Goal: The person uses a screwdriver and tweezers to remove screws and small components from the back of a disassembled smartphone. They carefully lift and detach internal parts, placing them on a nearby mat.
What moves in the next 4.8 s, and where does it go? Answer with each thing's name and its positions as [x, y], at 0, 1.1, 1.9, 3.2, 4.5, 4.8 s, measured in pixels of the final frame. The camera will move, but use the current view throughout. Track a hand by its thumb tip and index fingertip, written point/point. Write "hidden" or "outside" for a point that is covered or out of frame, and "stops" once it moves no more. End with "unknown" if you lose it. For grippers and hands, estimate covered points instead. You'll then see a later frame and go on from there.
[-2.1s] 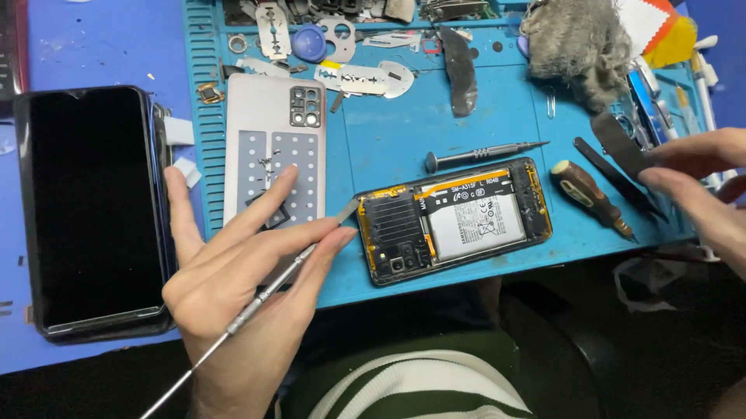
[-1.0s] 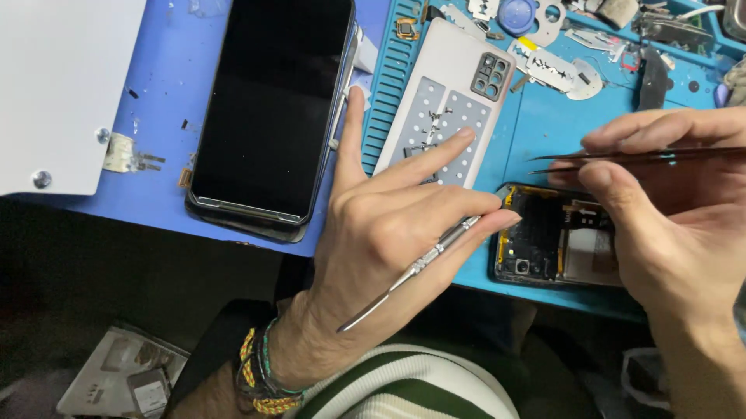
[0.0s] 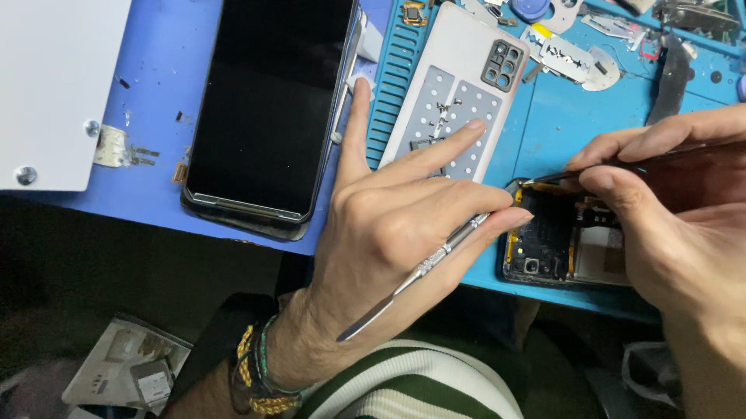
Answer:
opened black smartphone with exposed battery: [585, 236] [585, 236] [585, 236] [585, 236] [573, 226] [563, 219]
silver double-ended pry spatula: [427, 265] [419, 261] [411, 257] [373, 269] outside outside
black tweezers: [641, 165] [668, 180] [655, 189] [745, 223] outside outside
left hand: [513, 216]/[504, 217] [501, 207]/[502, 208] [500, 199]/[499, 198] [507, 210]/[516, 206] [582, 296]/[640, 220] [600, 308]/[644, 206]
right hand: [594, 167]/[649, 137] [622, 178]/[653, 158] [588, 185]/[648, 167] [730, 240]/[715, 233] outside outside

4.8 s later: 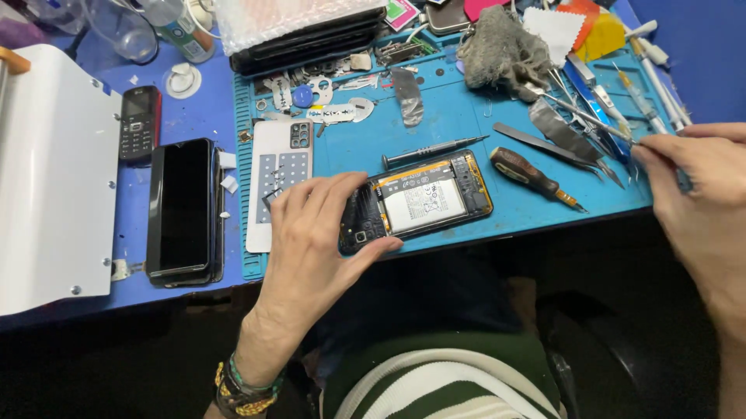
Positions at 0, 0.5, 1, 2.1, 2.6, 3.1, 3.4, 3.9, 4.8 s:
opened black smartphone with exposed battery: [415, 201] [431, 203] [423, 157] [441, 199] [416, 223] [403, 219] [404, 220] [410, 236] [409, 215]
silver double-ended pry spatula: [606, 128] [589, 129] stops
left hand: [398, 243]/[363, 177] [389, 244]/[372, 158] [397, 213]/[338, 155] [384, 214]/[386, 149] [359, 203]/[385, 174] [282, 192]/[358, 133] [272, 175]/[364, 139] [432, 262]/[388, 189] [425, 241]/[401, 169]
right hand: [647, 160]/[649, 142] [494, 195]/[490, 147] [452, 146]/[441, 130] [486, 176]/[479, 142] [463, 247]/[446, 179] [466, 208]/[468, 196] [467, 205]/[465, 213] [467, 232]/[461, 223] [517, 197]/[516, 177]

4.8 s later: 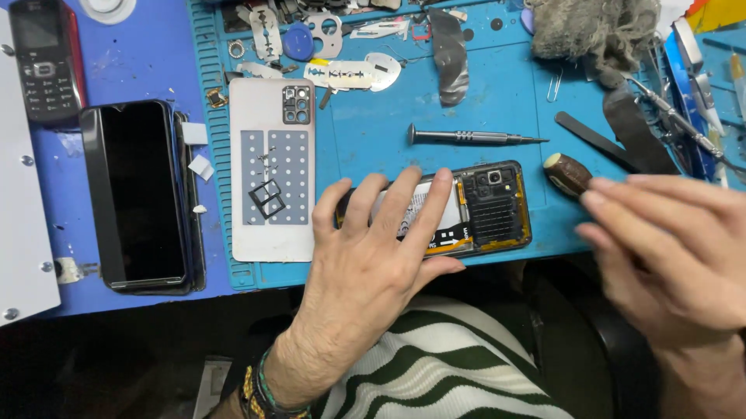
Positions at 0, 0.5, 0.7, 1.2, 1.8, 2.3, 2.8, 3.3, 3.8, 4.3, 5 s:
slim gray precision screwdriver: [476, 137] [463, 137] [446, 125] [532, 152] [491, 147] [505, 151] [519, 157] [505, 154] [494, 140] [497, 138] [505, 141]
left hand: [458, 262]/[442, 174] [449, 227]/[436, 186] [445, 221]/[429, 181] [457, 227]/[427, 176] stops
right hand: [581, 218]/[590, 199] [495, 151]/[484, 131] [472, 125]/[455, 108] [568, 154]/[563, 143] [546, 162]/[530, 129] [565, 187]/[560, 128] [574, 160]/[557, 179] [568, 155]/[555, 160] [564, 142]/[539, 102] [551, 156]/[534, 148] [556, 140]/[533, 122]

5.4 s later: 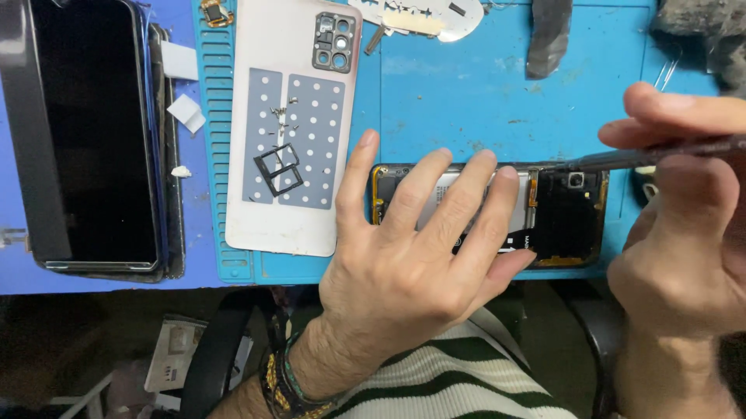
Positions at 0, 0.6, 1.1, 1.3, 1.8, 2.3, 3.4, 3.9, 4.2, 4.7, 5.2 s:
opened black smartphone with exposed battery: [488, 215] [488, 215] [488, 215] [488, 215] [488, 215] [488, 215] [488, 215] [488, 215] [488, 215] [488, 213] [520, 220]
slim gray precision screwdriver: [676, 151] [669, 154] [665, 144] [665, 146] [665, 152] [664, 158] [660, 141] [664, 126] [704, 175] outside [709, 281]
left hand: [519, 241]/[506, 171] [518, 239]/[506, 170] [518, 240]/[505, 171] [518, 239]/[506, 170] [528, 245]/[508, 178] [531, 261]/[506, 196] [531, 250]/[513, 186] [534, 254]/[517, 178] [550, 251]/[537, 154] [562, 275]/[523, 151] [583, 232]/[561, 181]
right hand: [697, 146]/[665, 108] [621, 156]/[624, 174] [661, 139]/[644, 128] [612, 170]/[678, 113] [622, 145]/[653, 128] [645, 184]/[689, 111] [663, 146]/[657, 102] [576, 153]/[665, 98] outside [630, 215]/[688, 160] [591, 261]/[630, 189]

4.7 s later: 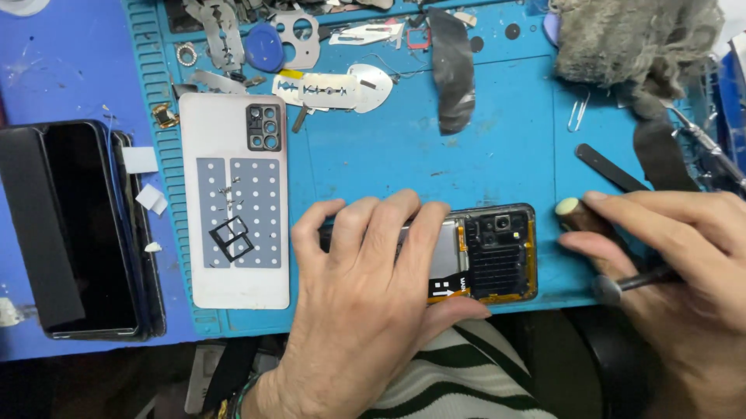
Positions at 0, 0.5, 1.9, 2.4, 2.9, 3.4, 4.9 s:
slim gray precision screwdriver: [670, 272] [598, 306] [674, 228] [717, 213] [708, 178] [700, 155] [685, 175]
left hand: [490, 313]/[437, 210] [478, 283]/[458, 240] [488, 305]/[454, 232] [476, 284]/[456, 222] [475, 282]/[454, 223] [472, 282]/[455, 224] [483, 277]/[465, 222]
right hand: [564, 248]/[600, 198] [528, 295]/[549, 228] [638, 212]/[655, 182] [660, 201]/[690, 174] [657, 219]/[696, 170] outside outside

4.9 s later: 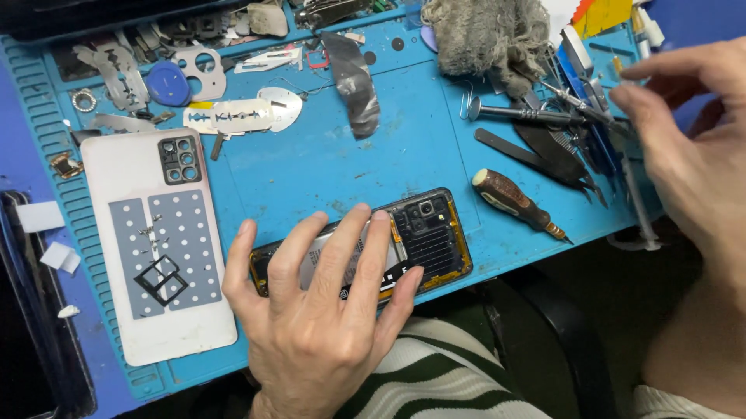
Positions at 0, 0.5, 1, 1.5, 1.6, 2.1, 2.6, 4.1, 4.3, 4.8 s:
flat steel scalpel: hidden hidden hidden hidden [578, 211] [242, 250] [248, 263] [375, 300] [370, 260] [342, 238]
left hand: [412, 266]/[381, 218] [413, 267]/[380, 219] [411, 265]/[384, 220] [422, 289]/[405, 245] [450, 315]/[428, 252] [259, 238]/[295, 224] [286, 245]/[288, 232] [395, 249]/[374, 241] [390, 231]/[374, 229] [383, 216]/[360, 237]
right hand: [618, 86]/[638, 71] [576, 141]/[579, 130] [584, 144]/[595, 134] unknown

